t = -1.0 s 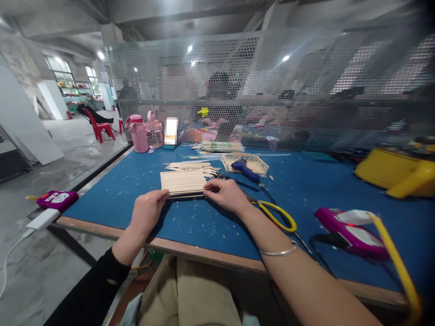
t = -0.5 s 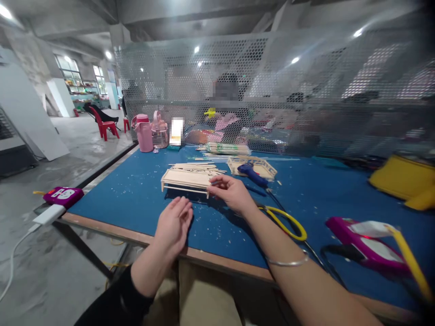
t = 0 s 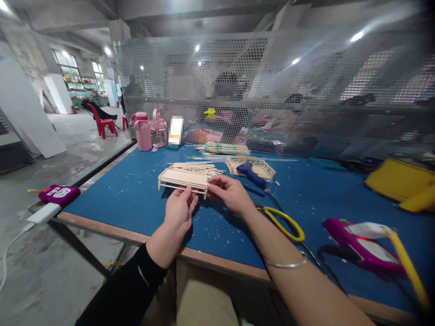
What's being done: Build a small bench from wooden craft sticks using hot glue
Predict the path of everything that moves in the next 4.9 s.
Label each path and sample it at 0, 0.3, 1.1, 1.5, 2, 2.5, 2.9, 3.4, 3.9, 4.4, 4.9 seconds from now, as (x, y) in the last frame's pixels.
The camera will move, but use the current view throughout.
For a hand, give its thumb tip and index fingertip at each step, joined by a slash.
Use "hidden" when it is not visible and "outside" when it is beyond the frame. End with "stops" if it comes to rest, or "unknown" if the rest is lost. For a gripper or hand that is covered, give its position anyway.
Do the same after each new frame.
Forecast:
wooden craft-stick bench: (184, 180) (183, 180) (217, 178) (220, 192) (211, 191) (217, 181) (214, 182) (206, 179) (209, 182) (210, 184) (201, 189)
left hand: (190, 187)/(189, 187) (190, 186)/(189, 185) (205, 188)/(203, 191) (209, 200)/(210, 200) (188, 202)/(197, 189) (193, 186)/(197, 173) (194, 189)/(194, 176) (194, 193)/(197, 174) (194, 195)/(197, 177) (185, 190)/(192, 177) (178, 181)/(172, 191)
right hand: (207, 185)/(207, 183) (206, 186)/(207, 184) (202, 200)/(200, 200) (244, 195)/(243, 194) (233, 204)/(229, 194) (236, 169)/(239, 177) (234, 173)/(236, 161) (201, 186)/(200, 183) (200, 186)/(196, 185) (249, 162)/(250, 168) (224, 178)/(225, 188)

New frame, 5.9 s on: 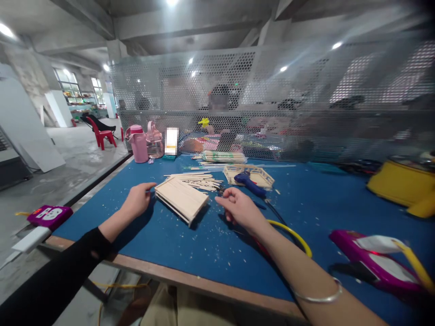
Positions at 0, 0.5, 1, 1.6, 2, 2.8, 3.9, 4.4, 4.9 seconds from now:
wooden craft-stick bench: (181, 199) (182, 196) (184, 209) (185, 205) (191, 196) (188, 202) (186, 203) (183, 204) (181, 205)
left hand: (151, 193)/(159, 188) (177, 200)/(166, 193) (176, 197)/(183, 196) (161, 194)/(165, 192) (163, 190)/(168, 186) (195, 209)/(190, 209) (194, 204)/(192, 207) (197, 210)/(193, 209) (195, 211)/(191, 210)
right hand: (215, 198)/(224, 198) (195, 182)/(194, 192) (212, 180)/(207, 186) (212, 212)/(203, 203) (218, 199)/(209, 197) (214, 204)/(205, 201) (211, 206)/(202, 203) (209, 206)/(201, 204) (246, 187)/(250, 177)

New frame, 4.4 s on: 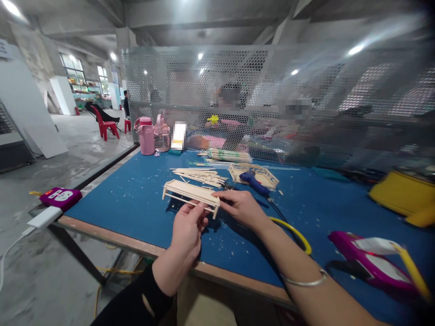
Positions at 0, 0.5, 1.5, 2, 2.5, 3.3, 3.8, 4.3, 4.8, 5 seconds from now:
blue hot glue gun: (254, 183) (251, 178) (262, 168) (307, 173) (292, 195) (265, 234) (266, 236) (260, 233) (272, 237) (281, 239)
left hand: (206, 202)/(202, 201) (205, 202)/(200, 202) (198, 203)/(195, 201) (192, 200)/(192, 201) (191, 203)/(189, 202) stops
right hand: (217, 200)/(208, 198) (252, 185)/(257, 176) (257, 170)/(258, 172) (302, 183)/(296, 171) unknown

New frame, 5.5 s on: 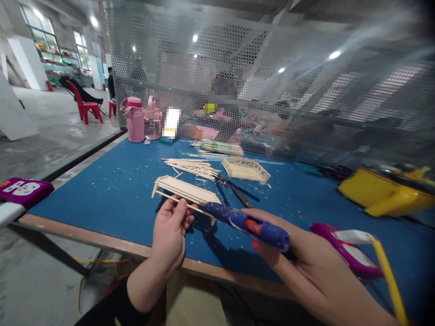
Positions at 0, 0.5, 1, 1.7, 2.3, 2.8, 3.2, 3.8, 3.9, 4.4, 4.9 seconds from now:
wooden craft-stick bench: (186, 196) (187, 197) (188, 195) (188, 194) (195, 198) (196, 199) stops
blue hot glue gun: (247, 225) (272, 238) (285, 238) (284, 217) (254, 192) (265, 208) (258, 211) stops
left hand: (188, 198)/(185, 197) (188, 198)/(185, 198) (190, 196)/(185, 195) (192, 193)/(185, 191) (199, 202)/(191, 200) (199, 202)/(192, 204) (189, 197)/(186, 200) (190, 198)/(186, 204) (191, 199)/(187, 207) (187, 219)/(180, 229) (143, 190)/(139, 179)
right hand: (256, 240)/(237, 215) (277, 256)/(259, 224) (282, 252)/(266, 222) (280, 230)/(269, 221) (260, 194)/(239, 199) (268, 211)/(244, 209) (259, 214)/(240, 211) (258, 220)/(237, 213) (259, 219)/(237, 212) (261, 222)/(237, 216) (259, 220)/(237, 212)

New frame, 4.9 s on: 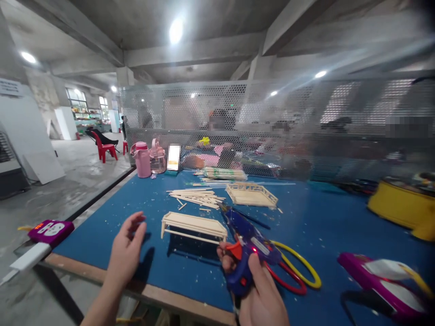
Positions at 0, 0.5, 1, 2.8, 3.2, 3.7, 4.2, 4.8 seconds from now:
blue hot glue gun: (249, 242) (259, 240) (266, 239) (243, 234) (255, 230) (249, 230) (252, 234) (252, 232)
left hand: (146, 224)/(143, 213) (170, 231)/(167, 218) (170, 226)/(165, 215) (184, 225)/(184, 231) (189, 224)/(188, 228) (187, 225)/(186, 228) (189, 230)/(187, 236) (173, 223)/(172, 215)
right hand: (250, 249)/(233, 242) (258, 245)/(243, 240) (268, 244)/(252, 234) (239, 244)/(224, 246) (250, 235)/(236, 233) (246, 233)/(236, 229) (253, 239)/(240, 234) (250, 238)/(239, 231)

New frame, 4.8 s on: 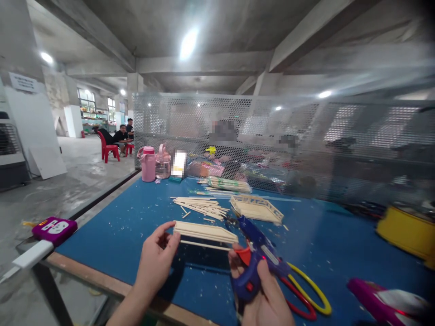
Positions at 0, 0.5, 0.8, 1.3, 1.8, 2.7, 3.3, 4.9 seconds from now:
blue hot glue gun: (260, 248) (281, 263) (255, 261) (219, 257) (287, 283) (289, 275) (258, 237) (282, 280)
left hand: (179, 232)/(176, 224) (179, 235)/(176, 225) (177, 235)/(175, 225) (178, 237)/(176, 224) (177, 240)/(174, 225) (179, 238)/(174, 224) (175, 236)/(169, 227) (177, 243)/(170, 235)
right hand: (257, 255)/(245, 246) (283, 279)/(279, 301) unknown

